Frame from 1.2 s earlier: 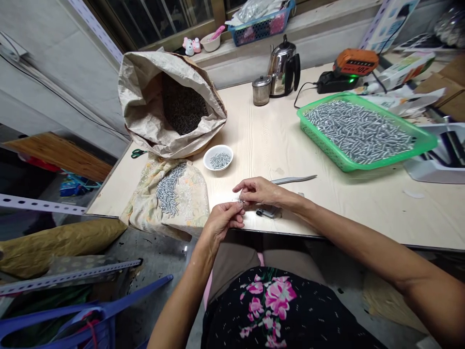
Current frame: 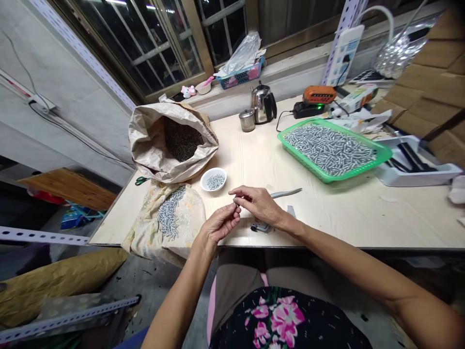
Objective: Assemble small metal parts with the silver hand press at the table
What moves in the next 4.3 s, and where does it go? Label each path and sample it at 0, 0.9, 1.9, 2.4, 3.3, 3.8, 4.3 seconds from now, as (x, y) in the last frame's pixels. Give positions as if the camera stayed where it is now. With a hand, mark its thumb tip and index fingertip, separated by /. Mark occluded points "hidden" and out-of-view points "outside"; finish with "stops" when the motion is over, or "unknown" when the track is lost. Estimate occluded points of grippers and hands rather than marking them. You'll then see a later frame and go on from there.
silver hand press: (267, 219) (267, 212) (268, 214) (266, 217) (267, 218) (267, 218) (279, 211)
small metal pin: (237, 203) (255, 217) (256, 219) (256, 221) (256, 224) (256, 225) hidden
left hand: (239, 204)/(237, 207) (260, 216)/(253, 221) (264, 221)/(254, 224) (262, 224)/(253, 225) (265, 226)/(254, 229) (262, 224)/(252, 229) (279, 223)/(283, 198)
right hand: (236, 200)/(227, 196) (283, 218)/(278, 219) (282, 214)/(277, 216) (274, 190)/(275, 193) (280, 227)/(273, 192) (281, 221)/(282, 205) (286, 225)/(284, 205)

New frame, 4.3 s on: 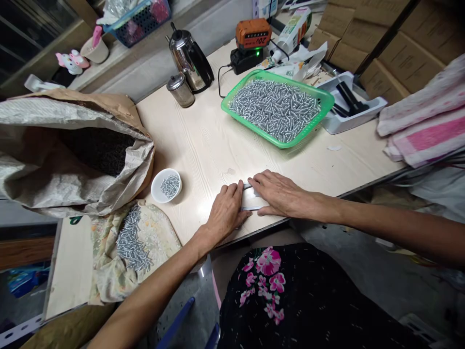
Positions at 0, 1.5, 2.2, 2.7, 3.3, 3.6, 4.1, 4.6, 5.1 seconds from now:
silver hand press: (247, 197) (237, 208) (227, 213) (220, 223) (221, 222) (220, 221) (219, 222) (220, 220) (222, 218)
small metal pin: hidden (208, 216) (149, 192) hidden hidden hidden hidden hidden hidden
small metal pin: hidden hidden hidden hidden hidden hidden hidden (191, 225) (212, 229)
left hand: (250, 210)/(247, 183) (205, 215)/(209, 217) (146, 200)/(145, 193) (129, 230)/(130, 226) (151, 239)/(153, 232) (141, 229)/(146, 230) (151, 217)/(155, 216) (188, 227)/(190, 224) (214, 229)/(211, 233)
right hand: (257, 209)/(250, 190) (252, 208)/(255, 208) (246, 215)/(248, 217) (235, 222)/(240, 222) (236, 221)/(239, 222) (236, 221)/(238, 221) (233, 225)/(233, 220) (233, 217)/(236, 223) (235, 212)/(237, 218)

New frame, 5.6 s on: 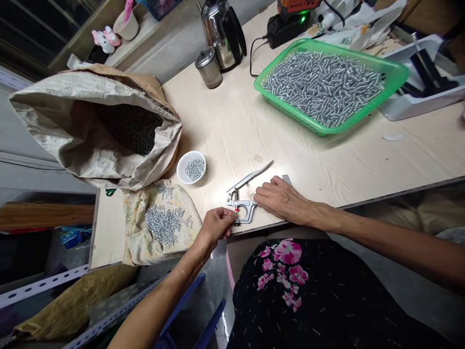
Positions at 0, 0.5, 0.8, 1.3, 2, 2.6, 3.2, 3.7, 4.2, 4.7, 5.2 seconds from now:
silver hand press: (246, 203) (247, 207) (247, 208) (248, 208) (258, 200) (257, 200) (242, 211) (249, 199) stops
small metal pin: (237, 214) (237, 219) (238, 220) (239, 220) hidden hidden (236, 219) (182, 179) hidden hidden hidden
small metal pin: hidden hidden hidden hidden hidden hidden hidden hidden hidden (195, 213) (240, 209)
left hand: (241, 213)/(234, 218) (242, 221)/(238, 225) (244, 221)/(238, 225) (239, 217)/(235, 222) (259, 205)/(258, 197) (259, 205)/(258, 203) (237, 219)/(229, 226) (183, 187)/(184, 185) (188, 219)/(190, 222) (195, 215)/(197, 216) (241, 208)/(239, 212)
right hand: (262, 199)/(261, 205) (260, 206)/(259, 205) (262, 211)/(250, 181) (261, 204)/(258, 190) (268, 197)/(262, 199) (264, 201)/(263, 201) (257, 212)/(259, 210) (263, 196)/(267, 198) (263, 198)/(267, 198) (264, 195)/(266, 197) (268, 195)/(267, 201)

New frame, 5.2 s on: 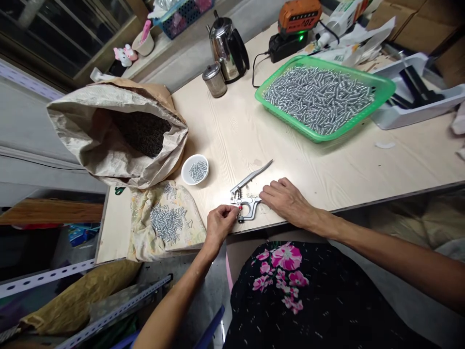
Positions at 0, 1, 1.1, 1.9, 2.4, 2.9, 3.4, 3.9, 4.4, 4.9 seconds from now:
silver hand press: (249, 200) (251, 204) (250, 205) (251, 207) (251, 207) (258, 200) (262, 202) (258, 202) (246, 211) (240, 211)
small metal pin: (239, 209) (242, 216) (241, 216) (242, 219) (241, 219) hidden hidden hidden (239, 219) (212, 197)
left hand: (240, 208)/(238, 213) (247, 215)/(242, 221) (247, 215)/(241, 222) (246, 217)/(240, 224) (239, 214)/(237, 220) (260, 208)/(258, 186) (262, 206)/(261, 202) (257, 210)/(256, 191) (240, 220)/(232, 226) (231, 220)/(230, 224)
right hand: (266, 197)/(266, 203) (269, 199)/(265, 206) (268, 199)/(265, 206) (261, 209)/(249, 180) (260, 204)/(257, 189) (264, 205)/(260, 189) (266, 200)/(266, 201) (264, 209)/(260, 196) (260, 213)/(262, 213) (253, 208)/(257, 212)

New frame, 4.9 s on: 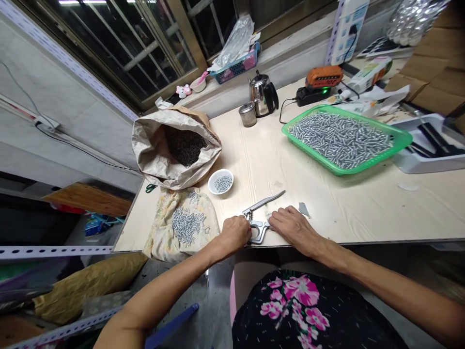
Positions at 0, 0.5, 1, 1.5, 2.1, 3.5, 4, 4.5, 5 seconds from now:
silver hand press: (258, 224) (266, 216) (266, 218) (264, 219) (266, 218) (269, 224) (268, 223) (274, 214) (273, 212)
small metal pin: (234, 206) (213, 180) hidden hidden hidden hidden hidden hidden hidden
small metal pin: hidden hidden hidden (237, 225) (256, 225) (258, 234) (258, 233) hidden hidden
left hand: (248, 232)/(246, 236) (213, 186)/(214, 187) (206, 227)/(208, 229) (235, 225)/(234, 227) (259, 224)/(253, 229) (260, 237)/(257, 238) (259, 231)/(255, 233) (272, 221)/(276, 203) (272, 214)/(272, 215)
right hand: (271, 223)/(274, 228) (279, 221)/(283, 224) (279, 221)/(282, 224) (280, 219)/(282, 225) (281, 217)/(284, 225) (280, 227)/(278, 201) (281, 226)/(283, 211) (281, 217)/(277, 205) (279, 209)/(279, 213)

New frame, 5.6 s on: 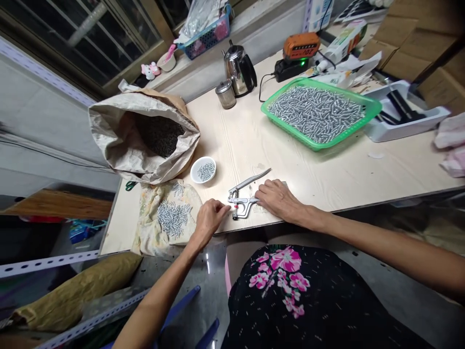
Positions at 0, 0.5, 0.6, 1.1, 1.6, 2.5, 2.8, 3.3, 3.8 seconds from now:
small metal pin: (230, 207) (212, 191) (208, 188) hidden hidden hidden hidden hidden hidden
left hand: (227, 205)/(224, 211) (218, 205)/(218, 207) (206, 190)/(206, 192) (195, 220)/(195, 221) (228, 208)/(229, 208) (228, 206)/(229, 208) (237, 205)/(238, 207) (239, 207)/(238, 210) (242, 207)/(237, 215)
right hand: (257, 200)/(259, 199) (259, 193)/(262, 196) (260, 194)/(263, 196) (260, 195)/(263, 197) (263, 192)/(264, 199) (264, 191)/(264, 199) (262, 192)/(262, 200) (262, 192)/(262, 200) (261, 196)/(261, 198)

